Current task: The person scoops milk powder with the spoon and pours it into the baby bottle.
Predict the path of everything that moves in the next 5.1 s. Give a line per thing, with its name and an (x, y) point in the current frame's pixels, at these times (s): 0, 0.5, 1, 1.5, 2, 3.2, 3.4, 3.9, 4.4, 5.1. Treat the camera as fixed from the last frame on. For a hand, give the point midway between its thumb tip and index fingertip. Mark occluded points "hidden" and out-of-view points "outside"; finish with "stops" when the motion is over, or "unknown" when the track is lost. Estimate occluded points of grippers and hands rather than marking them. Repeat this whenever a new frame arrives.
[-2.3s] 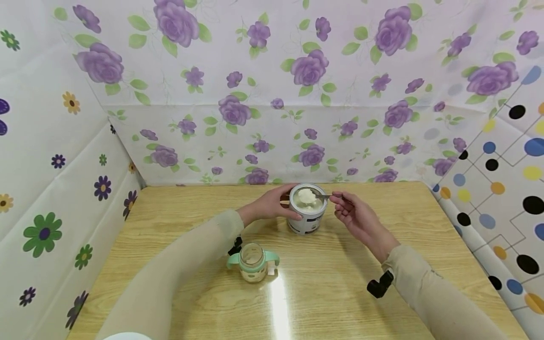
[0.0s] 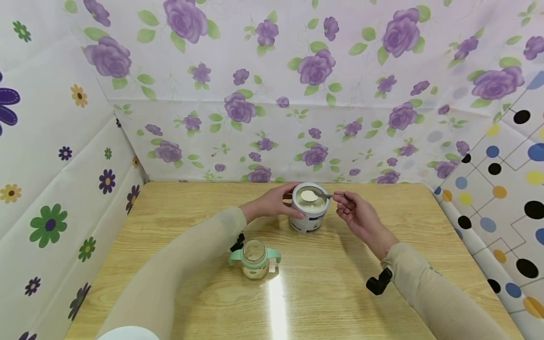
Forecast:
brown long-handled measuring spoon: (325, 195) (325, 196) (323, 196) (324, 195) (322, 190) (271, 234) (270, 236) (268, 234) (266, 237) (266, 244)
left hand: (302, 199) (281, 191) (241, 218) (249, 245) (255, 251) stops
right hand: (336, 191) (335, 191) (333, 191) (335, 190) (334, 186) (282, 220) (280, 221) (271, 221) (267, 223) (267, 235)

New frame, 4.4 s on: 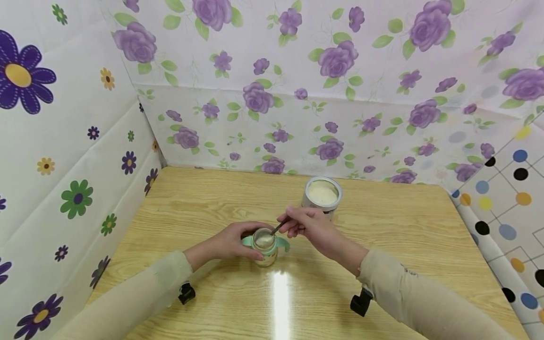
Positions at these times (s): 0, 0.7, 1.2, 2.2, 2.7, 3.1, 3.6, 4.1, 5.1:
brown long-handled measuring spoon: (278, 228) (278, 234) (277, 234) (279, 224) (285, 211) (323, 179) (339, 187) (333, 187) (333, 188)
left hand: (266, 240) (266, 240) (266, 240) (266, 240) (265, 241) (266, 241) (266, 240) (264, 234) (306, 190)
right hand: (280, 214) (279, 226) (275, 227) (282, 209) (290, 195) (333, 166) (347, 175) (340, 180) (340, 180)

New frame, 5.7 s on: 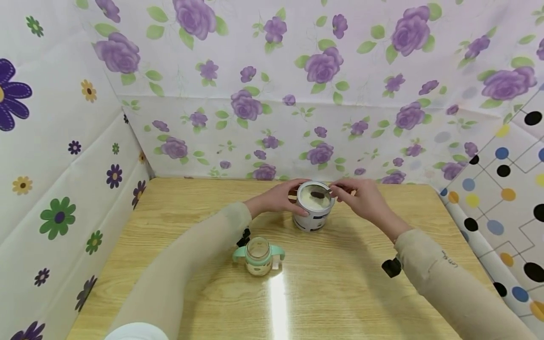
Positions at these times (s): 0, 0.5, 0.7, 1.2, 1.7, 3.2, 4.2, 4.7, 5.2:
brown long-handled measuring spoon: (327, 192) (324, 205) (325, 203) (327, 201) (331, 195) stops
right hand: (326, 188) (322, 201) (326, 198) (332, 195) (340, 189) stops

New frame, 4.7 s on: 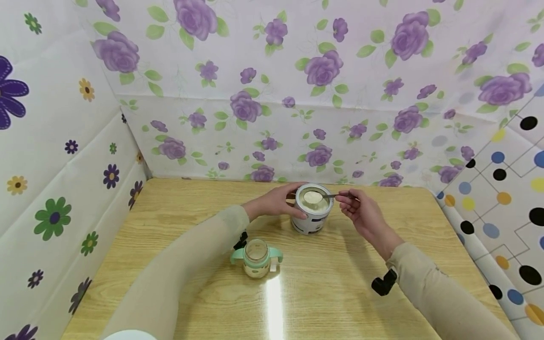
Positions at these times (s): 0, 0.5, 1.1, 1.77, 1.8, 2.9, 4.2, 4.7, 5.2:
brown long-handled measuring spoon: (329, 196) (329, 197) (329, 197) (329, 198) (329, 198) (327, 198) (311, 193) (281, 224) (275, 231)
left hand: (305, 199) (306, 199) (306, 199) (297, 197) (295, 196) (250, 242) (256, 250) stops
right hand: (339, 190) (339, 190) (338, 189) (338, 189) (338, 189) (337, 190) (323, 182) (291, 208) (284, 215)

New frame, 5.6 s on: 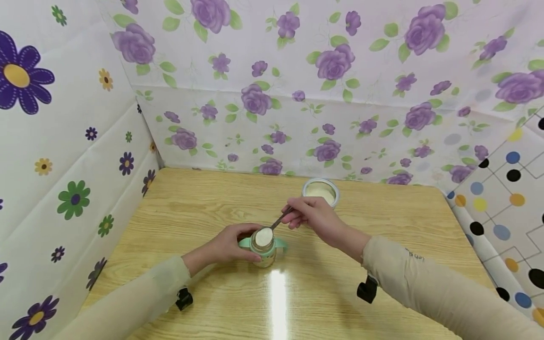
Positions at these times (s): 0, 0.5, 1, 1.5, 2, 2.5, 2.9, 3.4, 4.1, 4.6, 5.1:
brown long-handled measuring spoon: (278, 222) (271, 225) (270, 231) (270, 233) (273, 234) (272, 234) (270, 234) (270, 224) (295, 196) (338, 180) (334, 189)
right hand: (281, 206) (265, 216) (264, 218) (265, 227) (271, 229) (271, 231) (265, 227) (268, 212) (300, 180) (345, 168) (340, 178)

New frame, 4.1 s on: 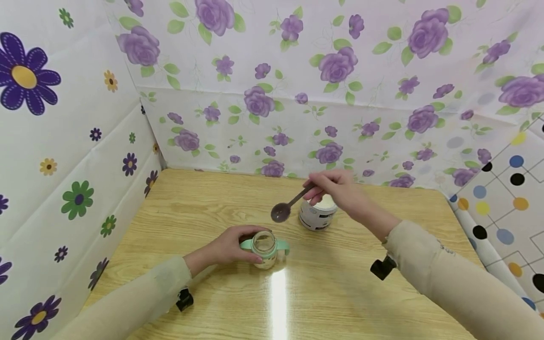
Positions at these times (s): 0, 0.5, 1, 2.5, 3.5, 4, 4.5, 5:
brown long-handled measuring spoon: (298, 197) (341, 182) (336, 191) (336, 191) (338, 189) (329, 193) (327, 195) (331, 197)
left hand: (264, 243) (264, 243) (264, 243) (314, 195) stops
right hand: (303, 182) (347, 170) (342, 180) (340, 181) (337, 182) (328, 187) (327, 186) (336, 187)

